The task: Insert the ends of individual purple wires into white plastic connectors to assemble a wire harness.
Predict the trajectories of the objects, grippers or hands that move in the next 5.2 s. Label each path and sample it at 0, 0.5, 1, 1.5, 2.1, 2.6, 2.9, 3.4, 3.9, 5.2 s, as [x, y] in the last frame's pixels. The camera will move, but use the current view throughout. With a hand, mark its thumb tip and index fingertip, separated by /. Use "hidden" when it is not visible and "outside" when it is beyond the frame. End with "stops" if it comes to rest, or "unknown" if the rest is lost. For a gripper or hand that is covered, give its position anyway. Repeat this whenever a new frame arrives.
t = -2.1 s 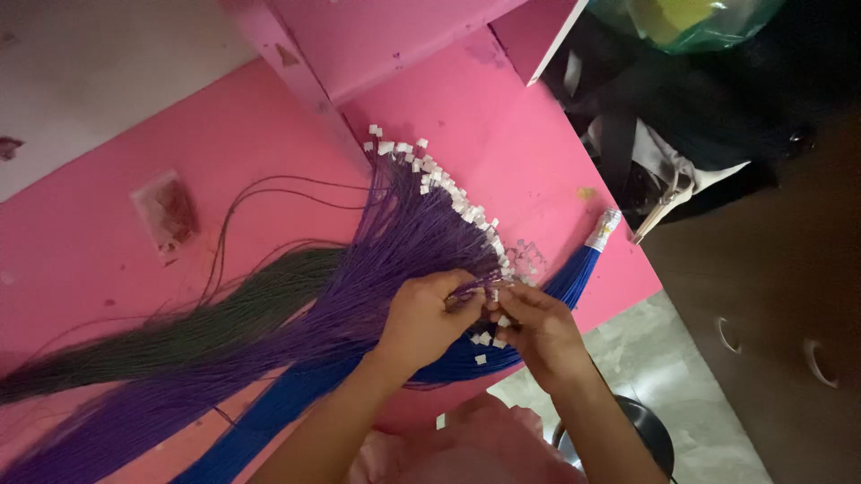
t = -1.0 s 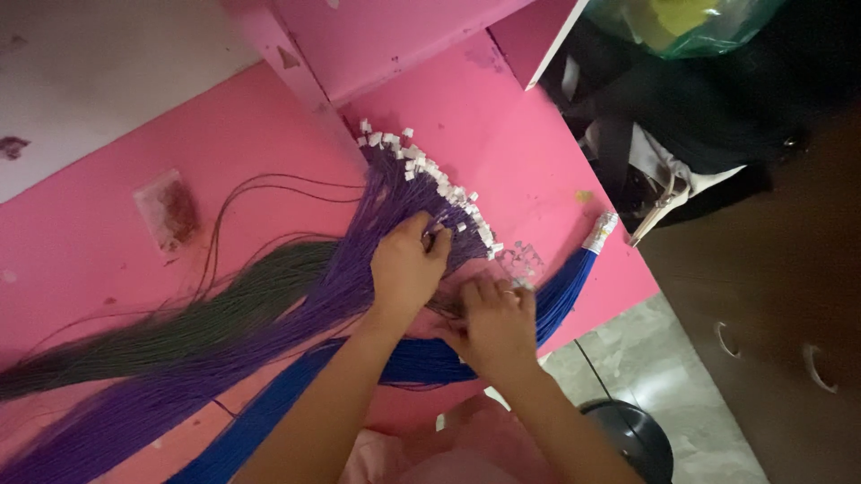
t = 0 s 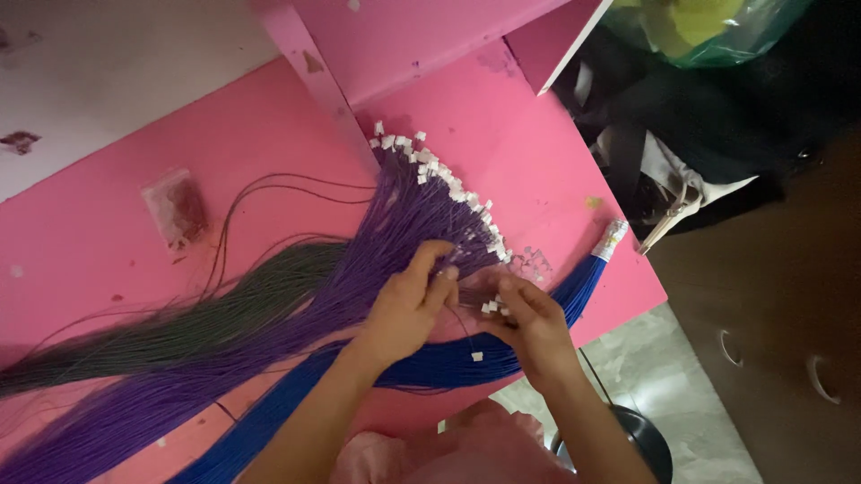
left hand: [451, 273]/[451, 254] [474, 288]/[465, 277] [473, 284]/[462, 285] [467, 282]/[463, 279] [471, 285]/[463, 277] [474, 285]/[462, 277] [474, 282]/[465, 278] [464, 264]/[451, 261] [431, 258]/[451, 245] [462, 280]/[452, 275]

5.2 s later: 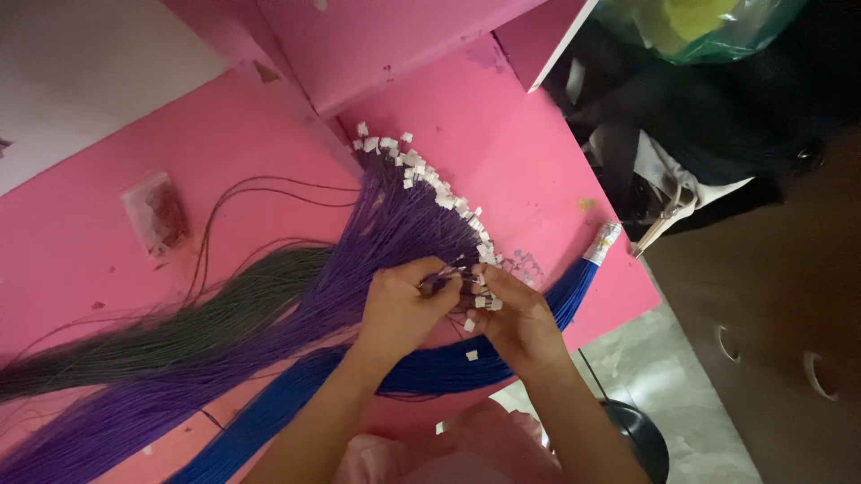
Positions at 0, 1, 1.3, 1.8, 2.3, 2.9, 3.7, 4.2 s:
left hand: [457, 281]/[447, 276] [462, 285]/[457, 275] [420, 232]/[422, 233] [450, 280]/[445, 265] [458, 296]/[448, 290] [463, 298]/[454, 297] [464, 295]/[462, 301] [468, 291]/[456, 296]
right hand: [495, 273]/[476, 270] [496, 274]/[481, 268] [504, 292]/[488, 277] [488, 293]/[478, 285] stops

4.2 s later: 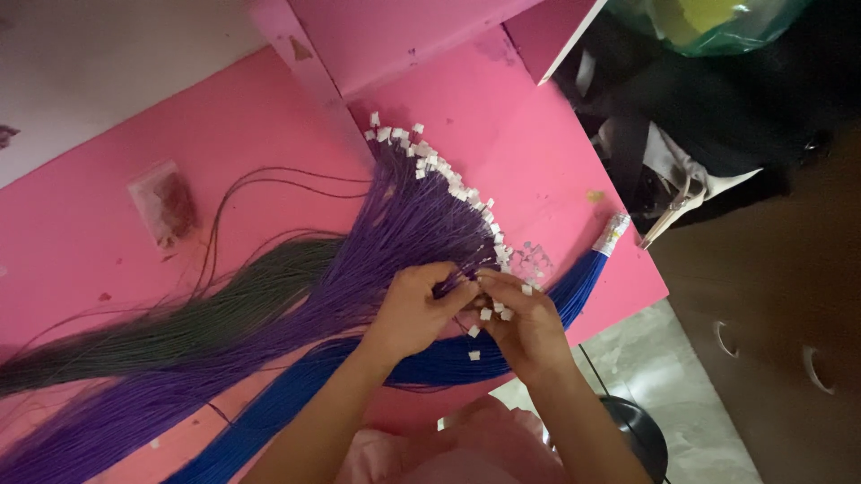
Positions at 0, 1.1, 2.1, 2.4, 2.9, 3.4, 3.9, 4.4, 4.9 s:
bundle of purple wires: [369, 289] [364, 290] [365, 287] [365, 288] [362, 287] [365, 285] [330, 287] [362, 285] [364, 288]
small bunch of wires with white connectors: [494, 311] [496, 305] [492, 316] [493, 316] [492, 316] [490, 317] [491, 314] [489, 328] [490, 327]
left hand: [472, 287]/[460, 291] [468, 280]/[461, 265] [466, 282]/[451, 276] [464, 279]/[451, 276] [460, 275]/[444, 275] [466, 278]/[454, 270] [404, 242]/[423, 235] [461, 284]/[453, 276] [476, 291]/[470, 284]
right hand: [493, 283]/[479, 275] [514, 283]/[496, 272] [499, 279]/[484, 270] [498, 278]/[485, 270] [496, 277]/[484, 268] [490, 277]/[480, 269] [492, 294]/[494, 278] [485, 295]/[482, 288] [506, 291]/[496, 280]

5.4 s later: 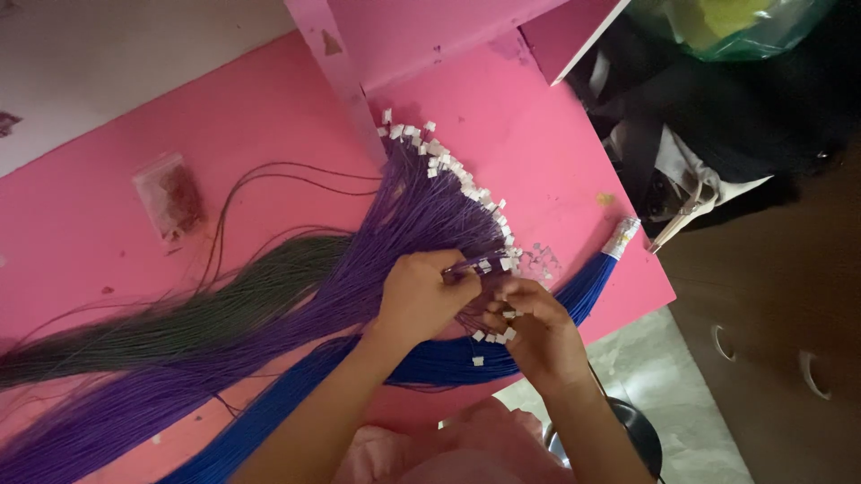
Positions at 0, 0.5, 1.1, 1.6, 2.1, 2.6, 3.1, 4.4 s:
left hand: [472, 277]/[460, 276] [475, 289]/[472, 288] [481, 291]/[480, 286] [478, 284]/[468, 287] [479, 286]/[472, 289] [483, 283]/[472, 277] [483, 280]/[478, 270] [488, 279]/[479, 265]
right hand: [520, 301]/[511, 289] [512, 290]/[492, 260] [510, 292]/[497, 281] [508, 293]/[497, 276] [507, 292]/[497, 275] [506, 283]/[493, 271] [528, 276]/[518, 257] [520, 285]/[506, 284]

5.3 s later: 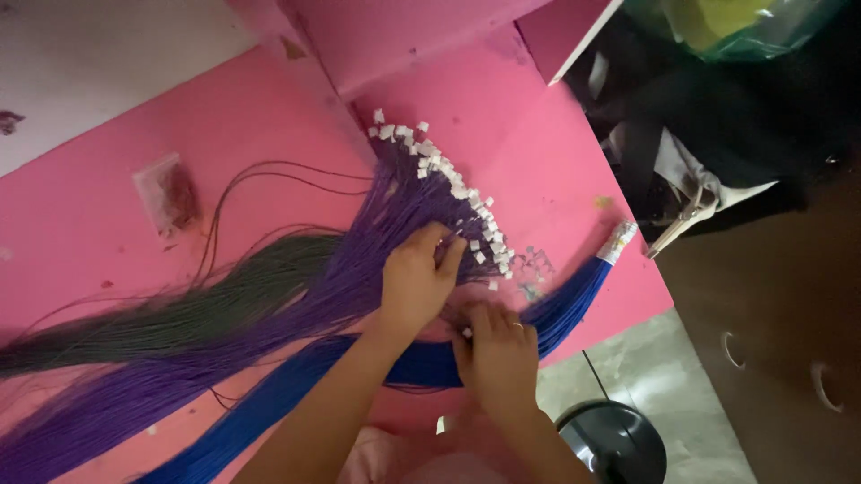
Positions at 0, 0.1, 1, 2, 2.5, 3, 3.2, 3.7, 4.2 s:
bundle of purple wires: [361, 277] [353, 267] [372, 286] stops
small bunch of wires with white connectors: [467, 329] [461, 322] [513, 303] [502, 318] [505, 317] [502, 315] [508, 319] [494, 329] [497, 325]
left hand: [460, 241]/[448, 238] [456, 228]/[442, 224] [479, 277]/[474, 268] [481, 297]/[476, 289] [480, 296]/[470, 298] [490, 291]/[480, 291] [465, 252]/[470, 247] [459, 270]/[466, 257] [489, 305]/[486, 296]
right hand: [457, 334]/[468, 312] [456, 331]/[461, 312] [528, 298]/[520, 277] [522, 279]/[504, 279] [524, 281]/[504, 284] [520, 283]/[505, 281] [529, 297]/[521, 281] [509, 313]/[503, 303] [522, 304]/[509, 293]

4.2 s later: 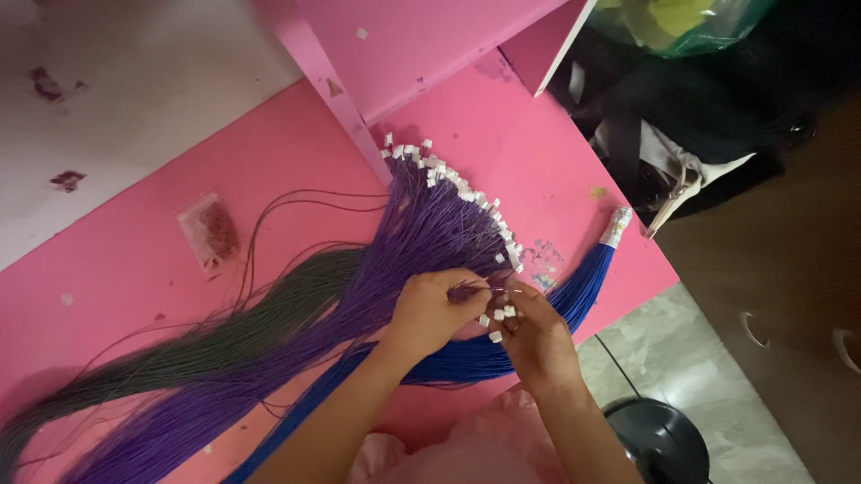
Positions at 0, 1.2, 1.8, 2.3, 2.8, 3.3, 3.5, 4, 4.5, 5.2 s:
left hand: [485, 295]/[483, 288] [476, 300]/[469, 297] [484, 300]/[473, 297] [487, 301]/[478, 303] [487, 305]/[477, 308] [487, 305]/[478, 309] [491, 301]/[479, 305] [492, 297]/[487, 308] [471, 252]/[473, 258] [430, 253]/[438, 255]
right hand: [521, 293]/[508, 285] [523, 288]/[507, 281] [521, 290]/[508, 283] [516, 287]/[500, 284] [516, 288]/[499, 288] [516, 288]/[500, 288] [514, 288]/[493, 289] [513, 288]/[496, 286] [472, 323]/[481, 299] [507, 318]/[499, 307]

